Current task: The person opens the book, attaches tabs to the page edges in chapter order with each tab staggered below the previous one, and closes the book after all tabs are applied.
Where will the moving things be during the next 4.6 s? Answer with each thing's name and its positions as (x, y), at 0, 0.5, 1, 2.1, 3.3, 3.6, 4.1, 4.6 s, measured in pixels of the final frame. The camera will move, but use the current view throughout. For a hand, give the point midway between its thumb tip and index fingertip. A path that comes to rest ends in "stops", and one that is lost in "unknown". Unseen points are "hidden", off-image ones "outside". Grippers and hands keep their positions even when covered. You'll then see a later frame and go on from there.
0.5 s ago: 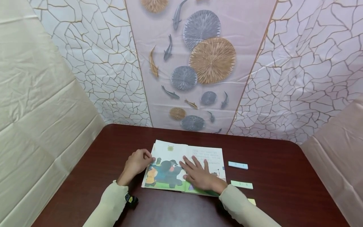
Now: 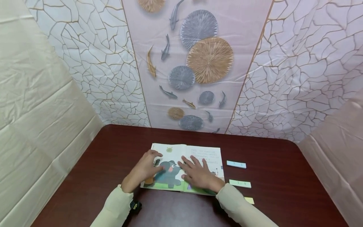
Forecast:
left hand: (168, 162) (178, 168) (178, 171) stops

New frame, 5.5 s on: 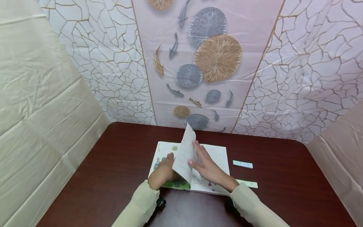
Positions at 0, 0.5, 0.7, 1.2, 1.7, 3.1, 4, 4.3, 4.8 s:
left hand: (184, 166) (183, 169) (183, 168) (184, 165) (185, 154) (165, 153) (187, 165) stops
right hand: (195, 149) (199, 136) (198, 141) (194, 152) (193, 151) (189, 163) (192, 162) (203, 155) (215, 151)

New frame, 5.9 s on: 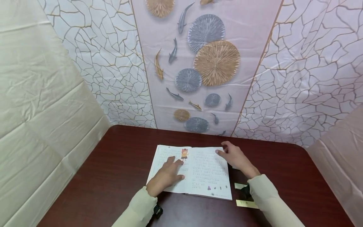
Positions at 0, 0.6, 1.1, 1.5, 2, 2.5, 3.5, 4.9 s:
left hand: (186, 169) (186, 169) (186, 169) (187, 169) (184, 161) (174, 150) (167, 159) (186, 168)
right hand: (221, 147) (212, 149) (209, 152) (200, 158) (196, 163) (191, 168) (191, 174) (205, 163)

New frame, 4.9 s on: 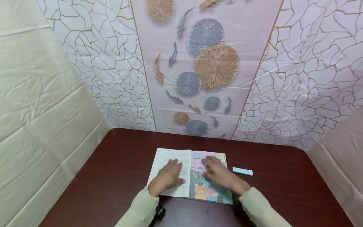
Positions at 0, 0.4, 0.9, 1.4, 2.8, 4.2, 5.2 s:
left hand: (186, 171) (187, 171) (187, 171) (187, 171) (186, 171) (162, 166) (179, 167)
right hand: (205, 166) (214, 158) (214, 159) (216, 158) (196, 161) (189, 174) (190, 177)

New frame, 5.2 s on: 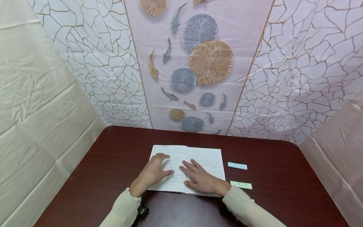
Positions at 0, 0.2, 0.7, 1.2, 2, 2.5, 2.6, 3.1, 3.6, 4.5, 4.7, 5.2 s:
left hand: (175, 164) (178, 168) (180, 170) (180, 171) (180, 171) (180, 171) (180, 171) (181, 170) (180, 169) (179, 163) (176, 153) (165, 154)
right hand: (186, 173) (186, 173) (186, 174) (197, 164) (210, 155) (211, 152) (212, 148) (214, 144) (207, 151) (193, 158) (190, 161) (187, 167)

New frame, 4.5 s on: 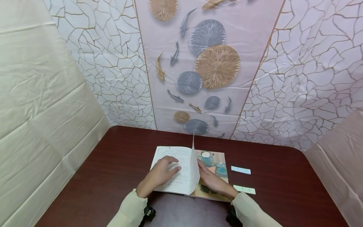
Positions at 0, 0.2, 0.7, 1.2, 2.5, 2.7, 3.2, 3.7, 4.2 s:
left hand: (183, 164) (180, 154) (169, 155) (162, 161) (178, 168) (182, 172) (184, 174) stops
right hand: (197, 160) (194, 163) (191, 169) (190, 171) (190, 176) (190, 176) (189, 176) (204, 164) (213, 157)

